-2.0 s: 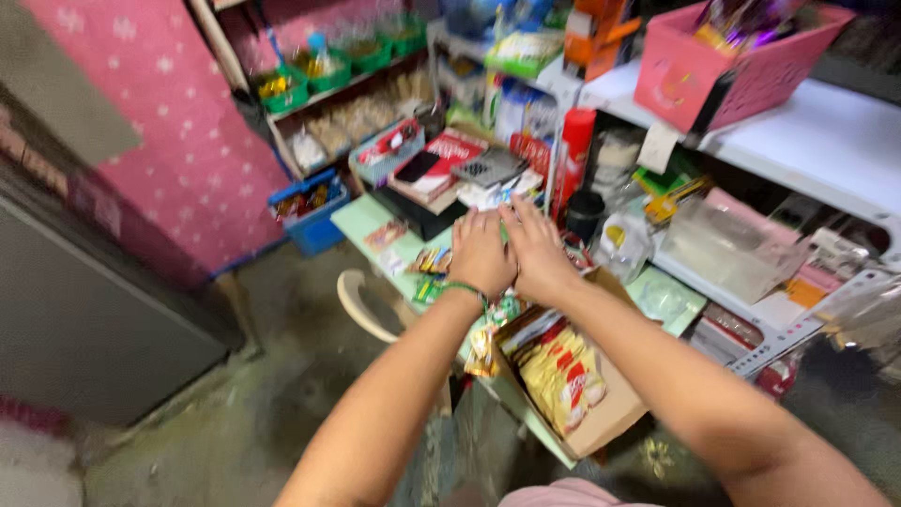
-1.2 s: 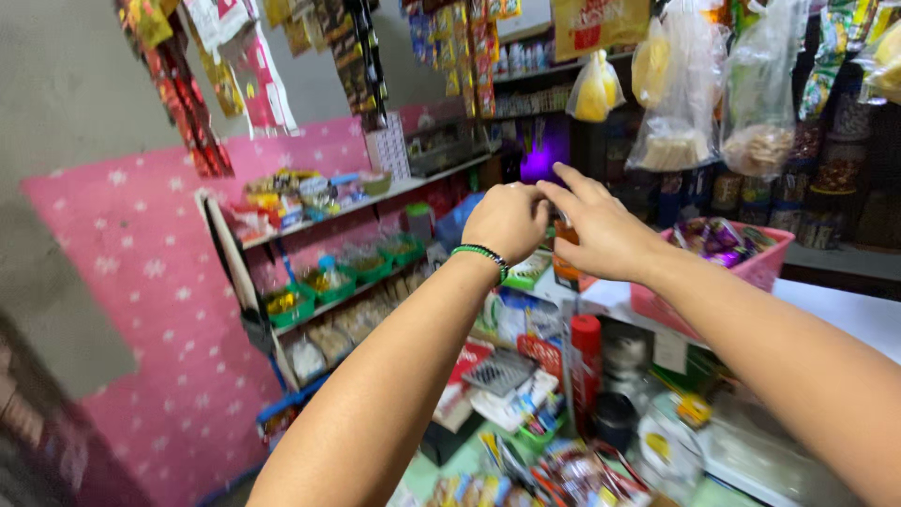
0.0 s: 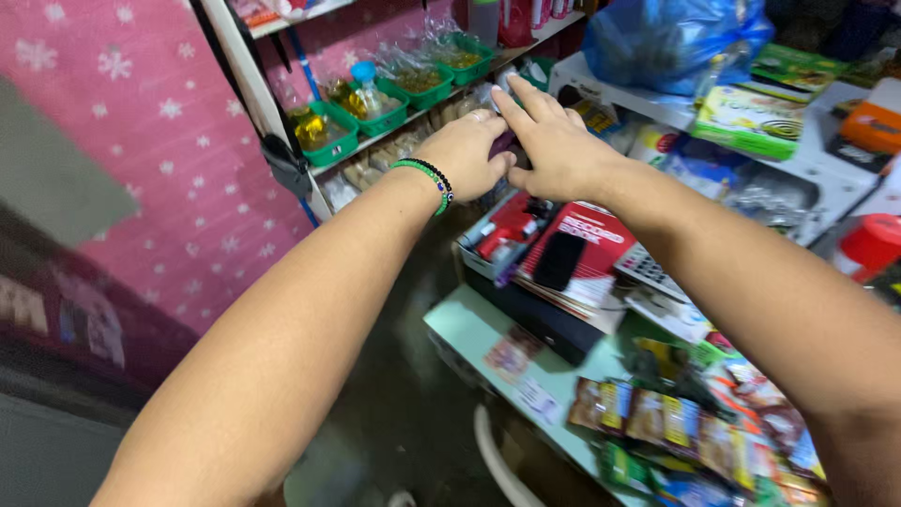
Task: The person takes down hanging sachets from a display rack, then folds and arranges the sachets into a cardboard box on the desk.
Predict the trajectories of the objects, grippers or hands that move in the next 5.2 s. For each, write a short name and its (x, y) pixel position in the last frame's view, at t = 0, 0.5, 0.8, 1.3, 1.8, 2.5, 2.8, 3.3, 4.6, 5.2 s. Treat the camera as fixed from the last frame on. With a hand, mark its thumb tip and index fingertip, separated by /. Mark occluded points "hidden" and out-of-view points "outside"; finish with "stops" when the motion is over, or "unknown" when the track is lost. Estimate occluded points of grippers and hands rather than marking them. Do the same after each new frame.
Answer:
left hand: (511, 161)/(506, 131) (456, 72)/(462, 57) outside outside outside outside outside unknown
right hand: (512, 176)/(497, 89) (451, 93)/(456, 14) outside outside outside unknown

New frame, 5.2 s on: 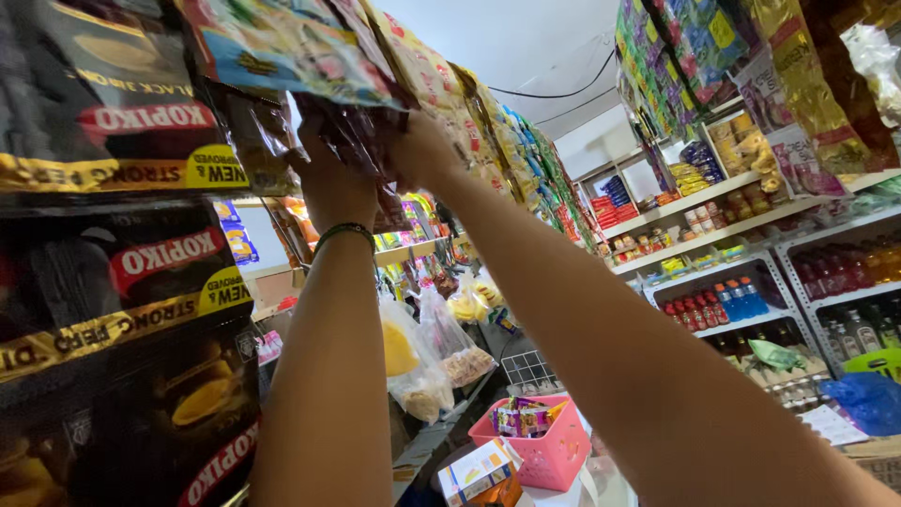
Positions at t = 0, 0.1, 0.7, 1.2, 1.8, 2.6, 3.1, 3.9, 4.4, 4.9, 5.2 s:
red Nescafe sachets: (359, 141) (358, 139) (369, 126) (432, 326) (471, 304) outside outside outside outside outside outside
left hand: (363, 163)/(309, 127) (361, 158)/(305, 134) (331, 141)/(308, 137) (332, 122)/(314, 134) (354, 173)/(340, 176) (641, 429)/(625, 415) outside outside outside outside (873, 463)/(862, 463)
right hand: (378, 125)/(380, 146) (373, 132)/(379, 136) (378, 137)/(385, 129) (447, 335)/(466, 342) (462, 241)/(471, 242) (769, 471)/(766, 478) outside outside outside outside outside

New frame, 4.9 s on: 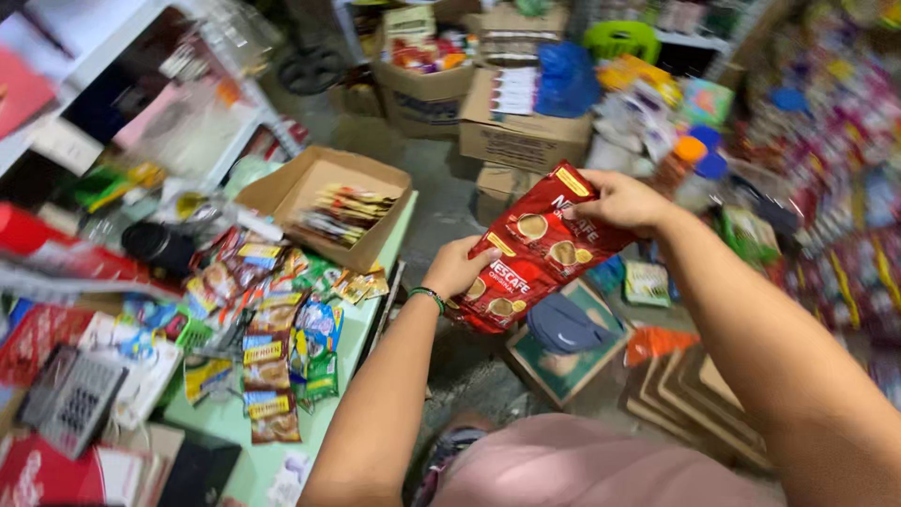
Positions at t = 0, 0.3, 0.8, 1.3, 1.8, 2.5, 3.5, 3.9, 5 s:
red Nescafe sachets: (532, 251) (448, 237) (311, 130) (281, 157) (294, 143) (308, 142) (313, 139) (313, 166) (329, 129)
left hand: (499, 253)/(494, 247) (399, 191)/(399, 185) (276, 110)/(285, 108) (270, 166)/(252, 164) (251, 123)/(244, 119) (261, 137)/(264, 155) (287, 157)/(292, 175) (279, 202)/(289, 212) (307, 139)/(296, 153)
right hand: (566, 216)/(551, 192) (443, 220)/(421, 185) (326, 118)/(295, 89) (304, 130)/(280, 128) (325, 131)/(277, 129) (268, 136)/(274, 151) (265, 140)/(270, 145) (276, 154)/(278, 165) (310, 112)/(266, 137)

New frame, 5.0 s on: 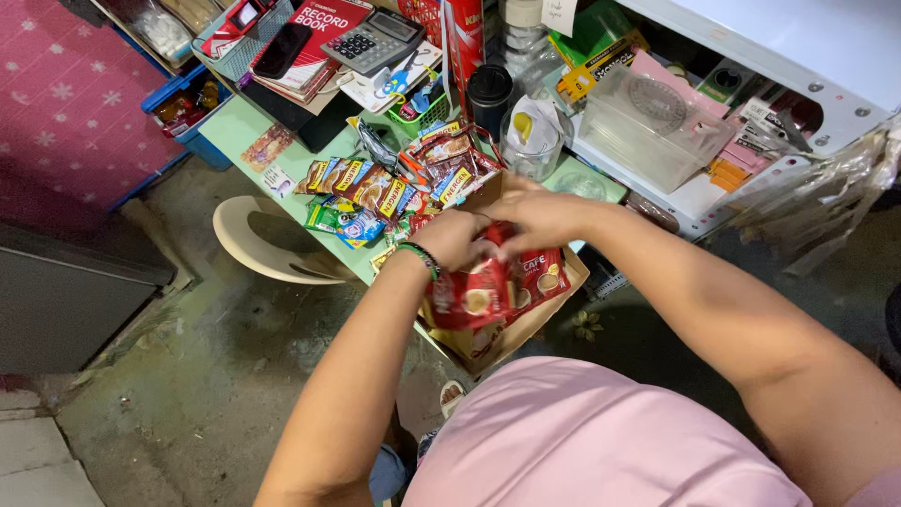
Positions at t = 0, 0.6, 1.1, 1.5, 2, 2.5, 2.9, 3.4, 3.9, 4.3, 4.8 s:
red Nescafe sachets: (493, 282) (487, 270) (450, 233) (459, 179) (453, 237) (481, 253) (546, 254) (533, 256) (515, 251) (496, 252) (492, 229)
left hand: (494, 252)/(489, 234) (445, 273)/(434, 262) (336, 192)/(339, 197) (401, 194)/(403, 190) (435, 254)/(395, 230) (456, 264)/(465, 230) (533, 225)/(548, 171) (546, 196)/(544, 195) (473, 239)/(468, 231) (424, 198)/(418, 197) (478, 215)/(472, 195)
right hand: (504, 261)/(467, 198) (549, 273)/(540, 257) (525, 200)/(525, 204) (510, 168)/(503, 164) (486, 227)/(488, 207) (536, 254)/(550, 224) (562, 232)/(549, 204) (568, 207)/(575, 208) (563, 238)/(556, 197) (569, 225)/(560, 200) (546, 203)/(532, 191)

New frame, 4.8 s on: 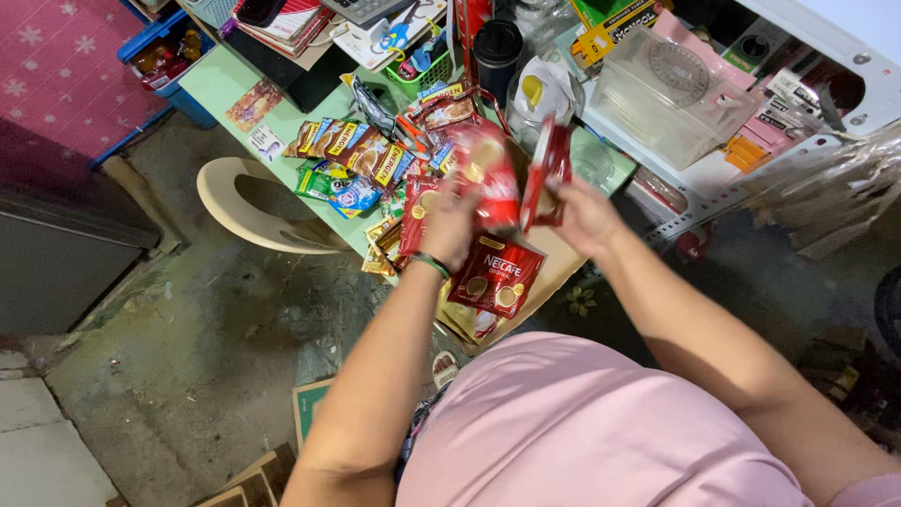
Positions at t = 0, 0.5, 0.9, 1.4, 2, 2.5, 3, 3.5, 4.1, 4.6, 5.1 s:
red Nescafe sachets: (493, 204) (487, 247) (510, 257) (561, 208) (546, 250) (535, 274) (506, 243) (501, 188) (528, 247) (528, 259) (526, 261)
left hand: (479, 189)/(473, 166) (513, 268)/(494, 229) (513, 240)/(501, 213) (511, 225)/(503, 216) (521, 196)/(504, 186) (539, 264)/(540, 242) (448, 231)/(411, 199) (460, 208)/(475, 190) (530, 279)/(481, 249) (549, 303)/(476, 264) (543, 298)/(480, 271)
right hand: (552, 178)/(537, 164) (524, 277)/(522, 257) (546, 257)/(536, 235) (600, 202)/(598, 180) (607, 244)/(581, 243) (567, 279)/(548, 265) (565, 250)/(546, 229) (518, 186)/(509, 167) (550, 259)/(532, 215) (570, 278)/(541, 196) (542, 220)/(534, 220)

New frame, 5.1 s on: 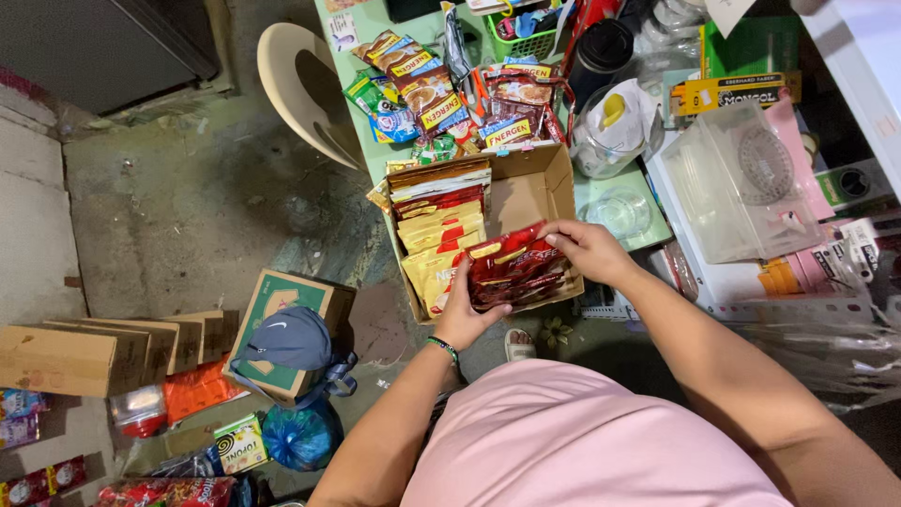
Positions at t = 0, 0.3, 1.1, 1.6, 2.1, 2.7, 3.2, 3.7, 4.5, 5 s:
red Nescafe sachets: (512, 269) (516, 275) (497, 284) (527, 221) (436, 246) (439, 218) stops
stack of yellow Nescafe sachets: (438, 253) (438, 253) (437, 241) (462, 271) (469, 294) (455, 270) (447, 267) (444, 274) (447, 269) (431, 265)
left hand: (510, 310)/(468, 255) (514, 312)/(477, 261) (481, 316)/(481, 255) (450, 288)/(439, 244) (453, 305)/(461, 288) (444, 280)/(433, 241) (444, 295)/(392, 239) (451, 297)/(399, 244) (446, 310)/(388, 243) (420, 300)/(380, 233)
right hand: (549, 239)/(542, 235) (537, 249)/(530, 247) (521, 289)/(504, 269) (559, 219)/(540, 200) (455, 243)/(440, 227) (473, 308)/(473, 307) (473, 313)/(463, 306) (493, 230)/(465, 241) (477, 307)/(477, 268) (461, 298)/(478, 257)

